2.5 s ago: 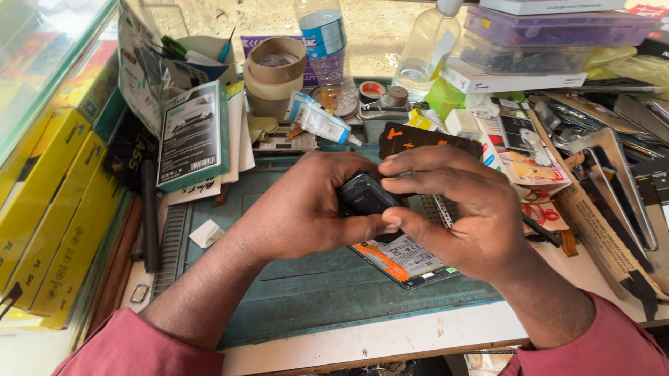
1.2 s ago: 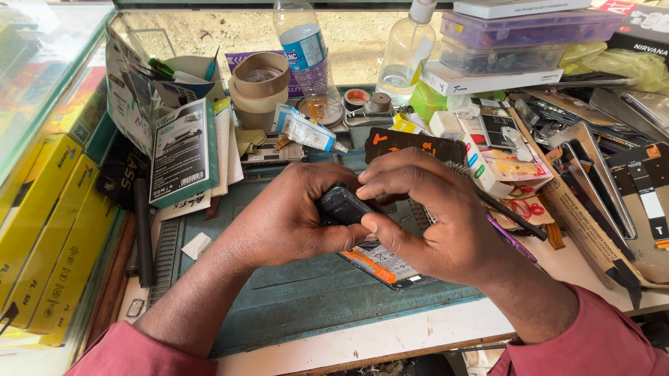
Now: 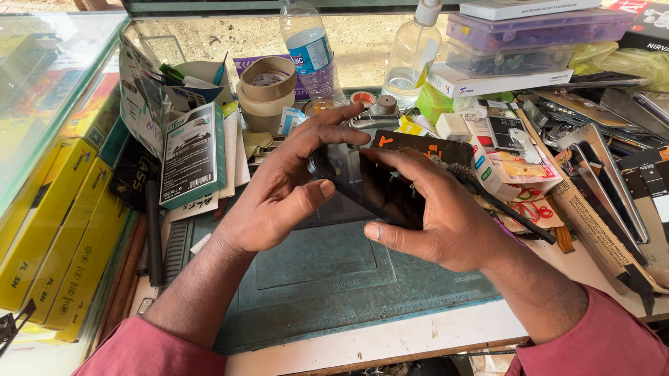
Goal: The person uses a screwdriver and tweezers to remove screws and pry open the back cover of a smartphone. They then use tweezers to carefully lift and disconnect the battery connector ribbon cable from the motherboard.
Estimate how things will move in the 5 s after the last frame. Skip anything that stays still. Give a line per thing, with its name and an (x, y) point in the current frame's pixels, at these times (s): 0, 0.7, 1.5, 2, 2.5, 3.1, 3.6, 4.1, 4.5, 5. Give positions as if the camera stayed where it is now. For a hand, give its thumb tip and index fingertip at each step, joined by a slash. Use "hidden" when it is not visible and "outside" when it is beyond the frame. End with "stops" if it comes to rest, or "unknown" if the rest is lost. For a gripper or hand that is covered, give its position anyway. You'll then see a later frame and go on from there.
opened smartphone with exposed battery: (371, 188) (367, 257) (353, 272) (360, 274) (357, 265) (354, 268) (350, 268) (352, 267) (353, 269) (337, 269)
perforated metal tweezers: hidden hidden (442, 217) (442, 217) (442, 217) (441, 230) (448, 166) (448, 128) (438, 122) (440, 125)
left hand: (333, 196)/(360, 143) (327, 231)/(334, 213) (332, 278)/(321, 233) (332, 310)/(343, 237) (334, 305)/(342, 230) (311, 227)/(297, 218) (296, 248)/(280, 241) (310, 264)/(286, 233) (333, 310)/(348, 232) (323, 300)/(328, 244)
right hand: (371, 234)/(370, 154) (377, 255)/(353, 234) (485, 177)/(492, 168) (502, 179)/(504, 173) (434, 219)/(463, 217) (431, 221)/(454, 214) (451, 178)/(449, 167) (490, 143)/(457, 105) (514, 115)/(446, 77) (479, 141)/(465, 101)

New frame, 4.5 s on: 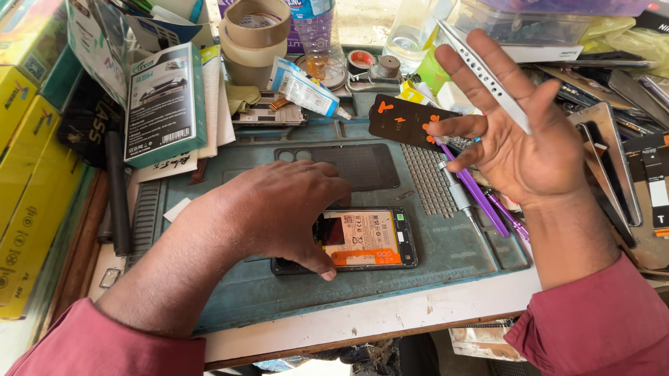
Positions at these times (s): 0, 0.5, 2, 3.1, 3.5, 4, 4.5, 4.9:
opened smartphone with exposed battery: (345, 240) (328, 239) (327, 250) (325, 249) stops
perforated metal tweezers: (486, 78) (481, 85) (455, 252) (446, 238) stops
left hand: (325, 283)/(344, 201) (314, 272)/(320, 212) (334, 225)/(348, 212) (335, 232)/(348, 212) (334, 231)/(347, 212) (331, 225)/(349, 211) (325, 228)/(345, 212) (328, 231)/(347, 211)
right hand: (560, 83)/(478, 34) (502, 113)/(493, 66) (430, 246)/(426, 233) (422, 237)/(421, 230) (421, 237)/(421, 230) (422, 235)/(423, 228) (419, 239)/(418, 230) (419, 238)/(418, 230)

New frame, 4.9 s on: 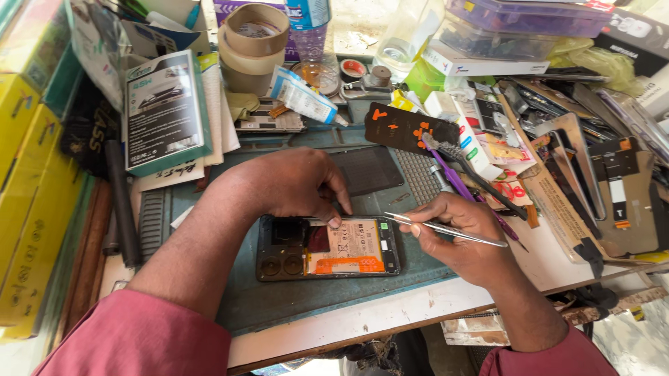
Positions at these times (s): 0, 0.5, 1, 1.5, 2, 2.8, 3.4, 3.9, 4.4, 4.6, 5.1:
perforated metal tweezers: (445, 230) (434, 217) (432, 219) (438, 217) (422, 219) (430, 217) (391, 249) (361, 274) (352, 276) (357, 276) (349, 274)
left hand: (334, 229)/(349, 210) (332, 229)/(346, 211) (331, 229)/(346, 211) (324, 215)/(328, 202) (271, 215)/(262, 219) (277, 208)/(274, 211) (292, 233)/(267, 212) (283, 244)/(250, 222) (283, 244)/(254, 221) stops
right hand: (415, 232)/(414, 224) (406, 224)/(407, 216) (403, 225)/(406, 218) (406, 221)/(404, 208) (391, 247)/(385, 215) (416, 216)/(398, 194) (398, 262)/(377, 253) (401, 278)/(373, 267) (397, 281)/(362, 270) (402, 282)/(369, 272) (394, 282)/(360, 274)

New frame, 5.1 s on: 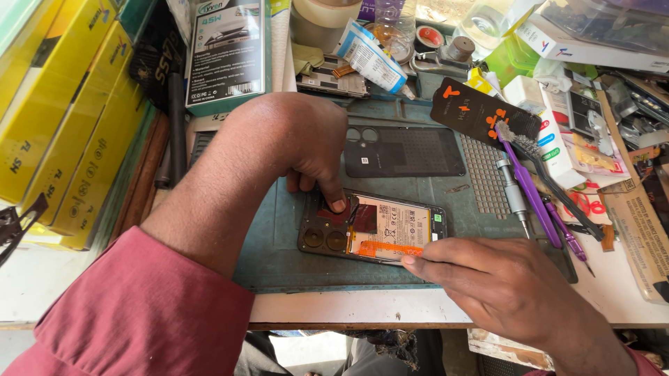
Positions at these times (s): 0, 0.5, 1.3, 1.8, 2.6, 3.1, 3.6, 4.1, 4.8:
left hand: (336, 214)/(309, 186) (333, 213)/(304, 186) (335, 216)/(308, 188) (335, 216)/(306, 189) (336, 215)/(309, 189) (334, 216)/(307, 189) (336, 215)/(311, 189) (381, 237)/(374, 211) (335, 189)/(322, 169)
right hand: (445, 282)/(411, 264) (439, 284)/(407, 265) (444, 286)/(412, 266) (437, 284)/(409, 266) (443, 285)/(413, 266) (433, 285)/(405, 266) (438, 285)/(413, 265) (441, 261)/(423, 246) (448, 277)/(433, 262)

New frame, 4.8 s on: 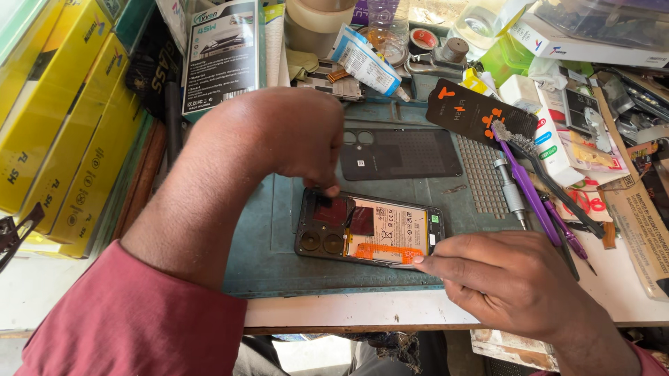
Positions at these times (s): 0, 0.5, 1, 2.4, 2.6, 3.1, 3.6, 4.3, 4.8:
perforated metal tweezers: (408, 265) (406, 265) (405, 265) hidden hidden (567, 222) (503, 222) (497, 224) (495, 228)
left hand: (331, 193)/(319, 174) (321, 205)/(302, 189) (320, 202)/(307, 186) (323, 203)/(309, 185) (322, 200)/(317, 185) (395, 252)/(400, 185) (385, 274)/(401, 202) (381, 273)/(400, 202) (380, 273)/(399, 200)
right hand: (445, 279)/(430, 264) (443, 282)/(428, 266) (442, 282)/(425, 267) (460, 266)/(448, 246) (493, 242)/(490, 228) (522, 230)/(520, 212) (472, 256)/(466, 245) (464, 264)/(467, 247) (460, 266)/(465, 249)

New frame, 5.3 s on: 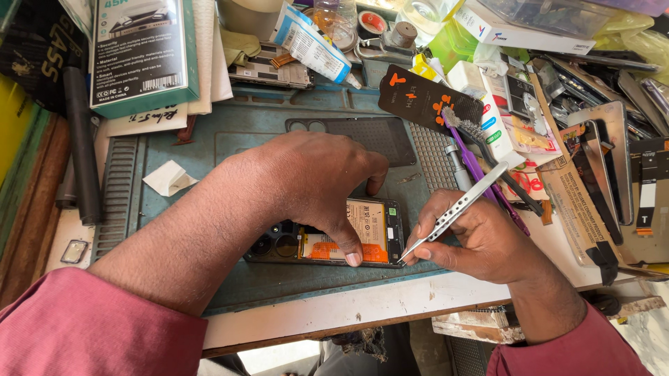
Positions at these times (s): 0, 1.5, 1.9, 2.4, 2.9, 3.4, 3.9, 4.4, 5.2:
perforated metal tweezers: (454, 211) (453, 213) (455, 215) (457, 217) (464, 215) (470, 228) (476, 231) (467, 225) (468, 224)
right hand: (423, 253)/(426, 236) (422, 257)/(424, 238) (422, 260)/(426, 241) (424, 261)/(429, 243) (431, 257)/(433, 238) (430, 262)/(432, 251) (426, 266)/(432, 250) (428, 260)/(430, 248) (427, 258)/(430, 244)

